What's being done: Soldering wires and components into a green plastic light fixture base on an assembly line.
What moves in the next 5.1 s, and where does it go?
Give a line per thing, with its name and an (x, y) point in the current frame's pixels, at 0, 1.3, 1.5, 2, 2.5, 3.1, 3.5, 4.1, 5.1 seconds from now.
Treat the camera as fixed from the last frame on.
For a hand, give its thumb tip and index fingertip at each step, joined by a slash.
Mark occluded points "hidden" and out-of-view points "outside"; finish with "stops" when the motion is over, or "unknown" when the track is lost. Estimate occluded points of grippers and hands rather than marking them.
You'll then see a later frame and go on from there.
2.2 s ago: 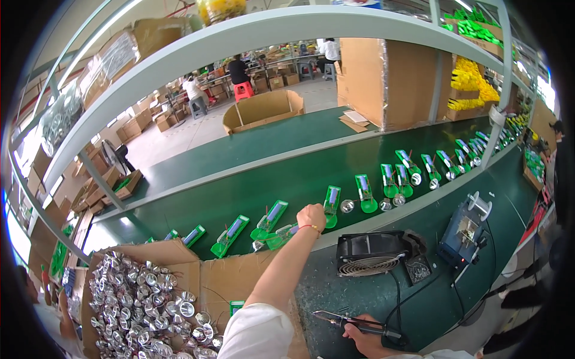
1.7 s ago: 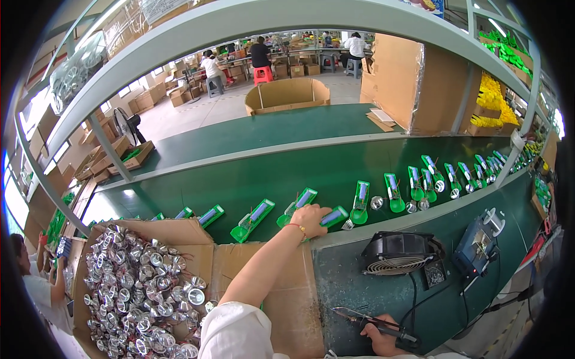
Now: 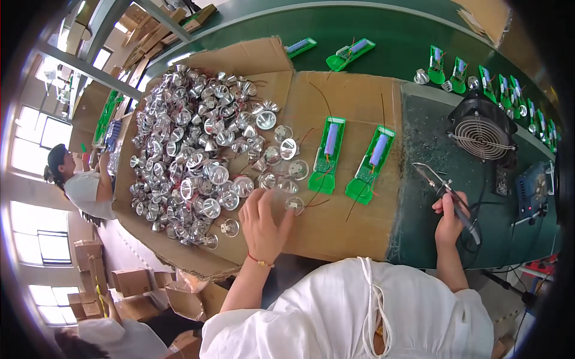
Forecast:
soldering iron with solder feeder: (455, 205) (421, 221) (418, 222) (422, 220) (423, 219) (418, 213) (431, 217) (451, 213) (442, 214)
green lamp base with battery: (370, 164) (370, 164) (370, 164) (370, 164) (370, 164) (370, 164) (372, 164) (432, 56) (432, 56)
left hand: (290, 209)/(275, 189) (355, 184)/(352, 182) (355, 184)/(352, 184) (354, 185)/(352, 183) (355, 184)/(352, 183) (355, 183)/(351, 185) (364, 198)/(349, 191) (374, 93)/(362, 71) (310, 170)/(304, 156)
right hand: (447, 194)/(446, 192) (404, 212)/(409, 208) (402, 214)/(409, 212) (409, 210)/(414, 209) (405, 206)/(410, 205) (404, 204)/(407, 203) (416, 207)/(419, 206) (439, 198)/(440, 199) (433, 204)/(435, 203)

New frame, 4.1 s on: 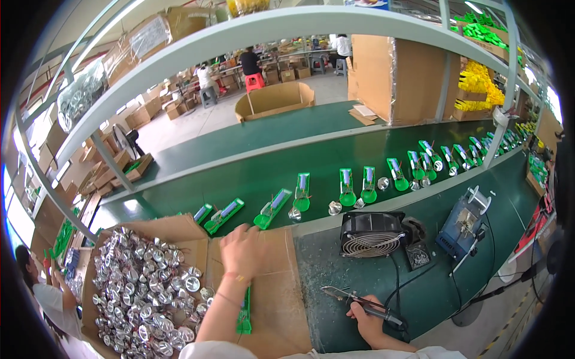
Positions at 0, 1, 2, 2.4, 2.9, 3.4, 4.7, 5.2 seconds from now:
soldering iron with solder feeder: (370, 307) (358, 314) (354, 317) (358, 320) (342, 327) (324, 329) (323, 328) (325, 325)
silver reflector cup with wires: hidden (216, 304) (239, 310) hidden hidden hidden hidden hidden
left hand: (265, 246)/(253, 230) (234, 315)/(225, 306) (224, 310)/(223, 307) (250, 317)/(246, 312) (252, 326)/(251, 325) (257, 320)/(254, 324) unknown
right hand: (352, 302)/(355, 302) (345, 311)/(349, 309) (339, 313)/(344, 312) (340, 317)/(345, 315) (324, 325)/(329, 321) (305, 327)/(312, 323) (304, 324)/(308, 322) (307, 323)/(312, 320)

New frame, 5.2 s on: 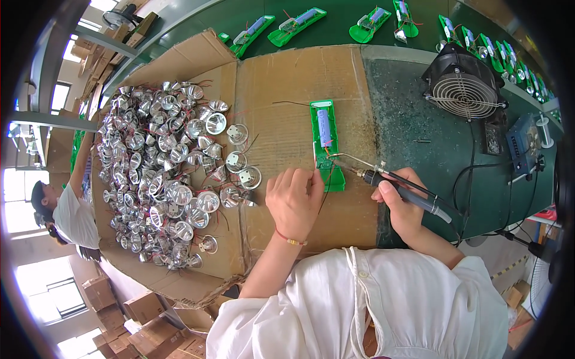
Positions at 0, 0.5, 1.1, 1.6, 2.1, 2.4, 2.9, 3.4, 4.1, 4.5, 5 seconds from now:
soldering iron with solder feeder: (402, 189) (403, 194) (413, 194) (428, 192) (431, 183) (427, 179) (436, 167) (445, 181) (408, 193) (417, 193) (421, 192)
green lamp base with battery: (326, 145) (326, 145) (326, 145) (327, 143) (344, 25) (349, 6) (370, 11) stops
silver reflector cup with wires: hidden hidden hidden hidden (330, 56) (324, 30) (352, 24) stops
silver reflector cup with wires: (216, 123) (216, 123) (216, 123) (216, 123) (216, 123) (216, 123) (216, 123) (267, 125) hidden hidden (381, 24)
left hand: (313, 170)/(309, 178) (317, 179)/(313, 178) (319, 180)/(315, 180) (314, 178)/(308, 180) (325, 37)/(321, 40) (361, 35)/(352, 34) (311, 144)/(304, 147) (257, 108)/(261, 113) (327, 162)/(323, 161) (328, 160)/(325, 161) (305, 150)/(295, 163)
right hand: (381, 182)/(385, 179) (381, 186)/(386, 184) (393, 185)/(396, 182) (414, 182)/(416, 178) (414, 172)/(418, 170) (414, 170)/(417, 169) (429, 158)/(427, 159) (435, 170)/(435, 168) (387, 184)/(392, 180) (397, 182)/(400, 178) (402, 180)/(405, 177)

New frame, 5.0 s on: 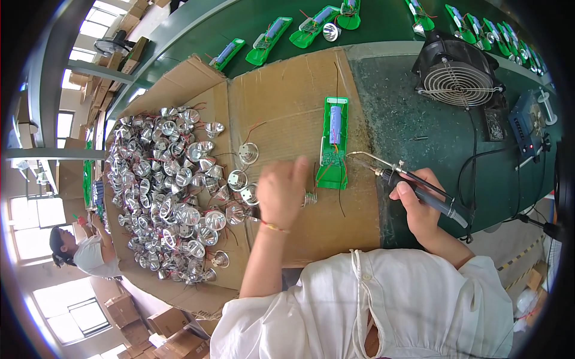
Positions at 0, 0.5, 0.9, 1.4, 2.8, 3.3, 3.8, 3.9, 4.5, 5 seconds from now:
soldering iron with solder feeder: (420, 192) (412, 191) (409, 187) (421, 189) (429, 182) (408, 197) (404, 198) (408, 195) (405, 190) (409, 190)
silver reflector cup with wires: (248, 153) (248, 153) (248, 153) (248, 153) hidden (317, 211) hidden hidden hidden hidden
left hand: (302, 162)/(295, 175) (326, 170)/(323, 174) (330, 168)/(326, 174) (328, 165)/(323, 171) (258, 132)/(252, 130) (322, 179)/(318, 184) stops
right hand: (400, 182)/(404, 178) (388, 182)/(392, 178) (386, 175)/(387, 175) (401, 178)/(403, 175) (415, 172)/(417, 167) (386, 190)/(390, 183) (384, 190)/(388, 185) (385, 188)/(390, 183) (381, 182)/(385, 178) (386, 181)/(389, 178)

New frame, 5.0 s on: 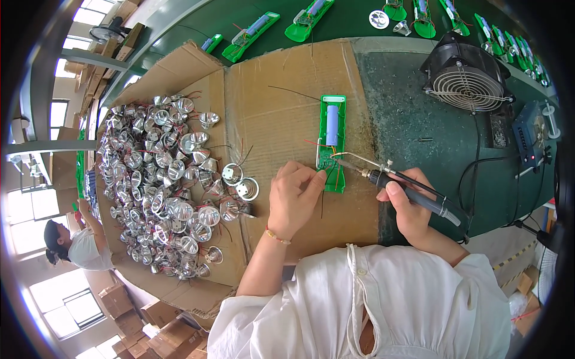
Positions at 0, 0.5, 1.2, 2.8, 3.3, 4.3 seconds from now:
soldering iron with solder feeder: (411, 193) (409, 193) (419, 191) (434, 168) (425, 201) (413, 199)
left hand: (323, 174)/(318, 181) (322, 174)/(317, 181) (320, 174)/(315, 181) (273, 158)/(253, 149) (308, 179)/(306, 178) (324, 177)/(318, 180)
right hand: (389, 183)/(391, 179) (385, 184)/(389, 180) (400, 181)/(402, 177) (418, 154)/(416, 153) (401, 191)/(404, 183) (391, 190)/(395, 185)

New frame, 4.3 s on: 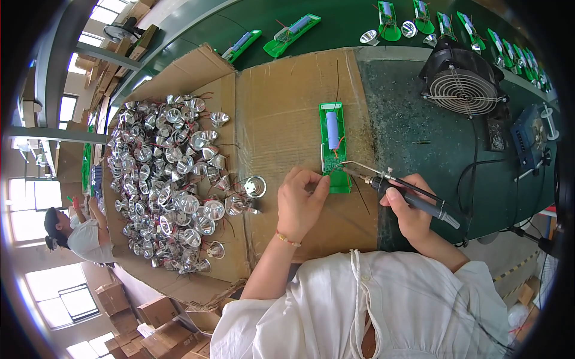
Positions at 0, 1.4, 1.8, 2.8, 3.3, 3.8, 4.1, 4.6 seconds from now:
soldering iron with solder feeder: (411, 198) (435, 183) (427, 181) (431, 180) (423, 193) (410, 198) (412, 198) (418, 201)
green lamp base with battery: (334, 147) (341, 134) (368, 10) stops
green lamp base with battery: (291, 35) (291, 35) (310, 24) (334, 148) stops
silver reflector cup with wires: hidden (341, 189) (354, 24) stops
silver reflector cup with wires: (219, 118) (219, 118) (219, 118) (227, 117) (322, 199) hidden hidden hidden
left hand: (326, 177)/(320, 180) (325, 170)/(322, 172) (300, 38)/(283, 33) (226, 101)/(220, 104) (309, 177)/(313, 183) (332, 190)/(327, 194) (336, 184)/(331, 186) (337, 184)/(333, 186)
right hand: (390, 190)/(394, 185) (419, 169)/(419, 167) (409, 168)/(412, 166) (415, 165)/(415, 163) (400, 184)/(404, 180) (387, 191)/(392, 186) (389, 189)/(395, 187) (397, 191)/(400, 187)

